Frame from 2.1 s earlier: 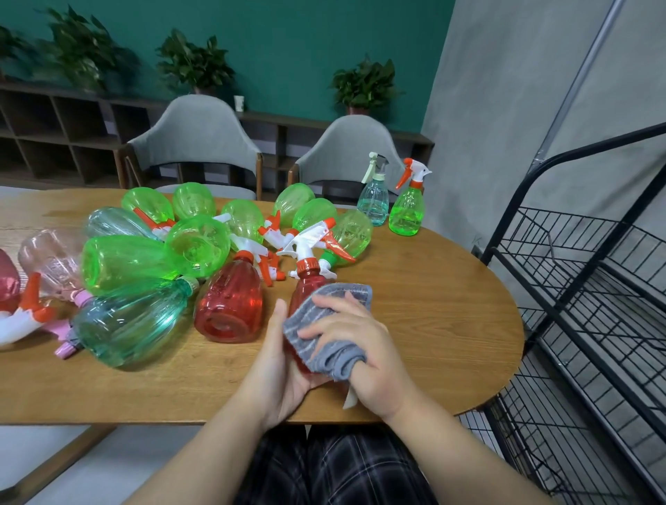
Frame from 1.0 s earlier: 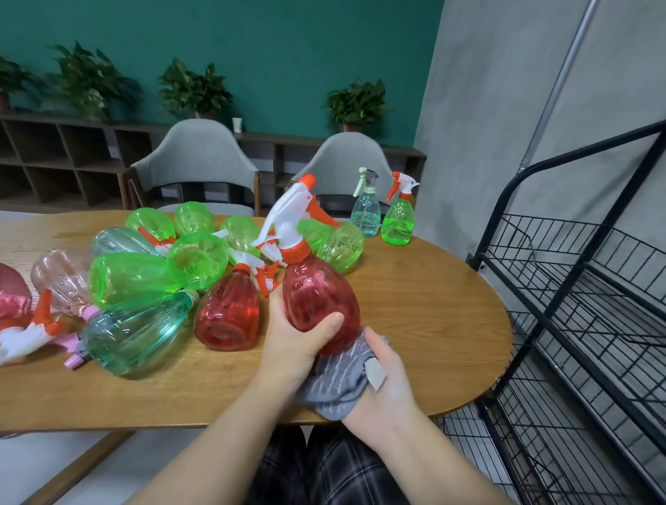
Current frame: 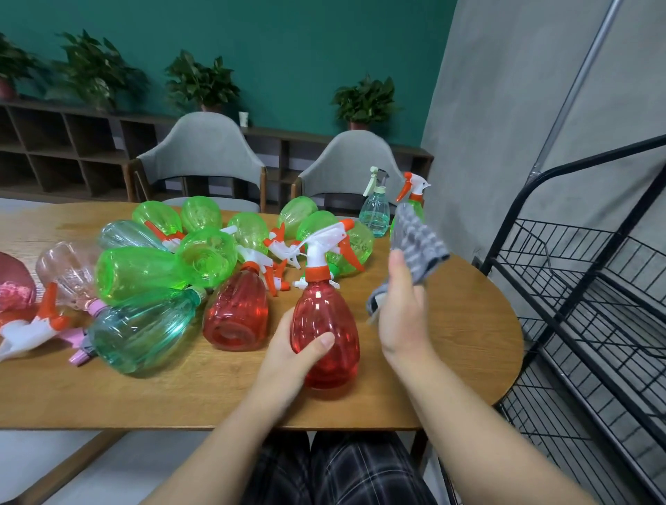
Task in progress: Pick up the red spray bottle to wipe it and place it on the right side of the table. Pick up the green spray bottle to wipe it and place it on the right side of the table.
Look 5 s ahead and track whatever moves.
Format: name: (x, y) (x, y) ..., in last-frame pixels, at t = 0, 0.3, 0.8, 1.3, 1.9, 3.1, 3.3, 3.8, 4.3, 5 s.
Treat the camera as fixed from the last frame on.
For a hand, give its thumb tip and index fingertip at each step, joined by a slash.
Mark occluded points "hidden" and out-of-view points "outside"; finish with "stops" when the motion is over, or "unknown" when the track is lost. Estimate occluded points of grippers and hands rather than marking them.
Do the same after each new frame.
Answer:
red spray bottle: (324, 321) (328, 330) (338, 335) (341, 335) (329, 329) (407, 290) (430, 277) (441, 249) (438, 233) (441, 227)
gray striped cloth: (413, 250) (334, 247) (319, 245) (367, 240) (356, 280) (425, 268) (449, 252) (458, 234) (455, 220) (455, 236)
left hand: (335, 341)/(319, 308) (339, 344)/(327, 315) (350, 359)/(333, 318) (351, 359)/(338, 320) (333, 344)/(325, 317) (335, 319)/(342, 306) (333, 305)/(334, 294) (361, 285)/(348, 252) (351, 267)/(320, 233) (338, 270)/(322, 260)
right hand: (390, 241)/(376, 266) (310, 263)/(303, 229) (303, 242)/(338, 249) (354, 209)/(376, 247) (353, 278)/(360, 275) (401, 260)/(408, 243) (431, 245)/(438, 238) (444, 221)/(454, 226) (442, 209)/(451, 214) (456, 219)/(457, 223)

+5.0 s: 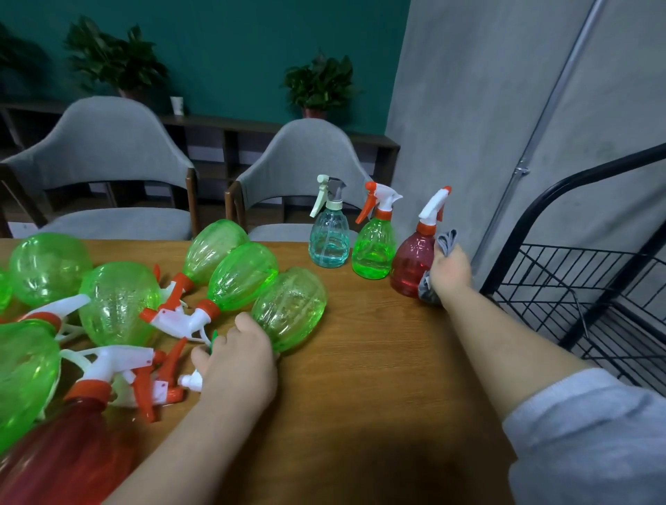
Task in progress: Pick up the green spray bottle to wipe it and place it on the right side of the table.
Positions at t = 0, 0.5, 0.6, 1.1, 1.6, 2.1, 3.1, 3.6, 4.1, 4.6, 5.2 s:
green spray bottle with green trigger: (283, 312) (276, 342) (269, 360) outside outside outside outside outside outside outside outside
gray striped cloth: (438, 266) (372, 319) (356, 344) outside outside outside (197, 490) outside outside outside outside
left hand: (271, 342)/(245, 329) (260, 370)/(225, 334) (252, 384)/(214, 339) outside/(190, 412) outside outside/(208, 472) outside/(216, 478) outside outside outside/(234, 478) outside/(235, 485)
right hand: (439, 244)/(439, 247) (394, 280)/(373, 302) (377, 301)/(349, 317) (298, 460)/(253, 491) outside outside outside/(135, 452) outside outside outside outside

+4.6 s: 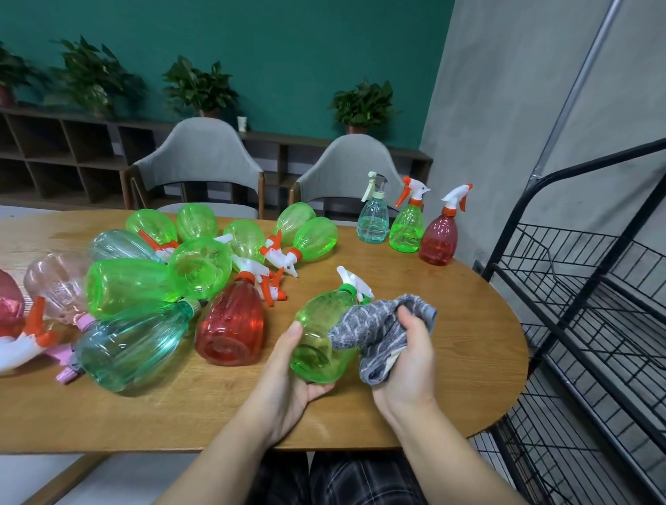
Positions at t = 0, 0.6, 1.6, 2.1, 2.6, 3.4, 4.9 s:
green spray bottle with green trigger: (327, 328) (330, 325) (317, 337) (311, 322) (323, 333) (312, 323) (329, 335)
gray striped cloth: (381, 333) (381, 343) (334, 313) (335, 390) (353, 304) (384, 354) (352, 307)
left hand: (308, 324)/(328, 319) (313, 331)/(326, 328) (319, 343)/(333, 328) (300, 317)/(319, 325) (304, 328)/(330, 317) (301, 320)/(320, 325) (315, 332)/(340, 332)
right hand: (393, 306)/(374, 297) (394, 317)/(372, 305) (325, 333)/(314, 281) (328, 405)/(306, 377) (323, 315)/(311, 298) (389, 325)/(368, 331) (336, 310)/(331, 284)

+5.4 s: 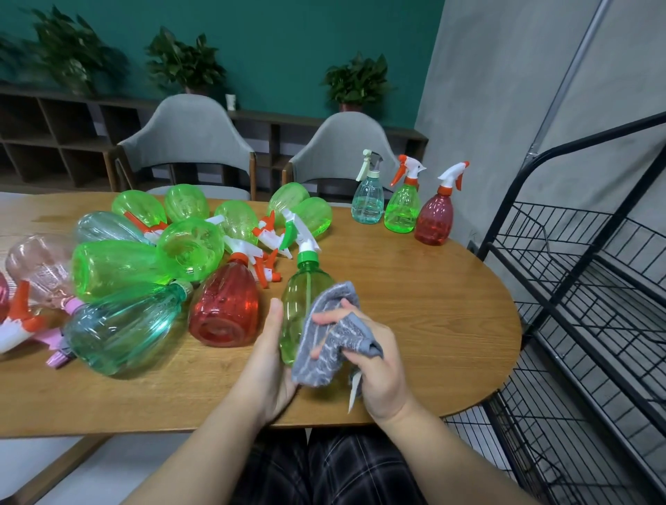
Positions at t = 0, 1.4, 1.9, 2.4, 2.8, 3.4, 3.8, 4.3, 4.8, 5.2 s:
green spray bottle with green trigger: (305, 303) (302, 303) (321, 312) (304, 302) (315, 305) (306, 297) (314, 308) (328, 318) (311, 307) (326, 313)
gray striped cloth: (331, 336) (387, 331) (332, 279) (331, 325) (394, 301) (327, 329) (385, 323) (340, 295) (343, 367) (377, 274)
left hand: (282, 292)/(321, 305) (275, 301)/(321, 310) (296, 305)/(318, 302) (293, 297)/(322, 303) (302, 305)/(321, 310) (278, 302)/(328, 301) (308, 306)/(328, 312) (301, 308)/(327, 306) (297, 303)/(327, 309) (316, 318)/(342, 315)
right hand: (330, 344)/(306, 326) (374, 291)/(384, 307) (327, 290)/(310, 263) (318, 320)/(305, 317) (400, 272)/(388, 275) (326, 322)/(305, 320) (387, 293)/(384, 301) (343, 304)/(322, 280) (335, 340)/(320, 358) (381, 258)/(358, 260)

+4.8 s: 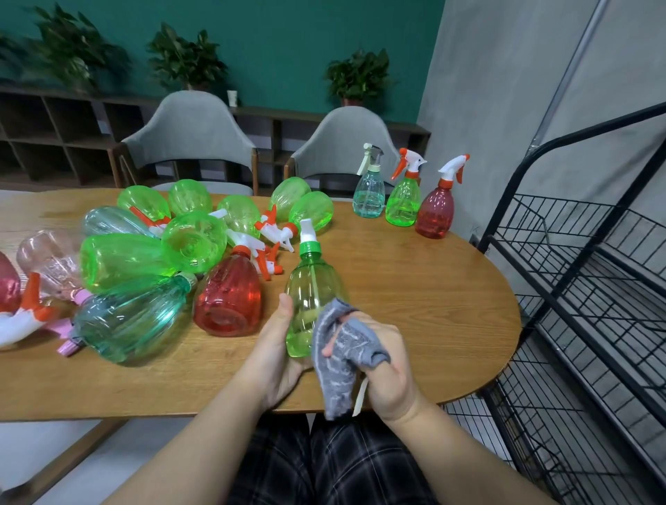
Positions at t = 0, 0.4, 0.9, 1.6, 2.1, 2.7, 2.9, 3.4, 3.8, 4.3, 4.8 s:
green spray bottle with green trigger: (312, 297) (326, 302) (317, 286) (320, 301) (311, 288) (315, 290) (328, 278) (304, 269) (298, 280) (322, 310) (321, 310)
gray striped cloth: (342, 352) (376, 264) (326, 325) (339, 265) (327, 310) (371, 320) (358, 351) (360, 349) (376, 316) (361, 183) (302, 225)
left hand: (298, 291)/(328, 299) (316, 305)/(342, 305) (292, 292)/(332, 301) (300, 295)/(332, 297) (307, 295)/(330, 294) (336, 318)/(317, 289) (353, 319)/(322, 277) (326, 304)/(297, 263) (313, 307)/(295, 275) (327, 325)/(316, 292) (325, 327)/(316, 292)
right hand: (335, 326)/(320, 344) (379, 248)/(357, 250) (329, 329)/(302, 321) (328, 280)/(319, 257) (325, 323)/(309, 292) (376, 307)/(343, 296) (382, 305)/(338, 297) (382, 303)/(342, 312) (390, 293)/(362, 289) (323, 200)/(328, 179) (287, 209)/(324, 228)

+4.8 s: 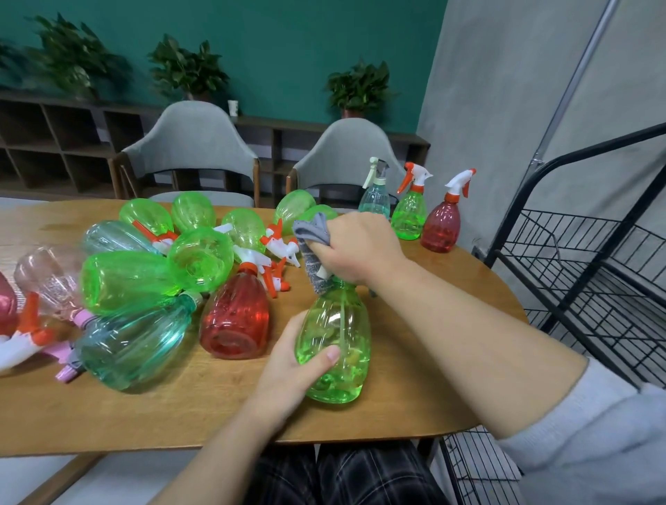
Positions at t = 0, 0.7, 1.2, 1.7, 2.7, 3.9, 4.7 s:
green spray bottle with green trigger: (335, 333) (339, 333) (335, 331) (334, 327) (454, 274) (474, 246) (477, 239)
gray striped cloth: (314, 245) (401, 220) (382, 275) (377, 284) (487, 246) (459, 277) (452, 272)
left hand: (341, 353)/(328, 313) (339, 352)/(329, 314) (337, 348)/(327, 312) (341, 339)/(323, 306) (310, 324)/(305, 296) (308, 330)/(313, 306) (307, 332)/(311, 306)
right hand: (300, 228)/(337, 248) (426, 203)/(396, 220) (367, 255)/(380, 294) (365, 264)/(368, 305) (457, 240)/(475, 271) (473, 290)/(465, 278) (464, 286)/(460, 263)

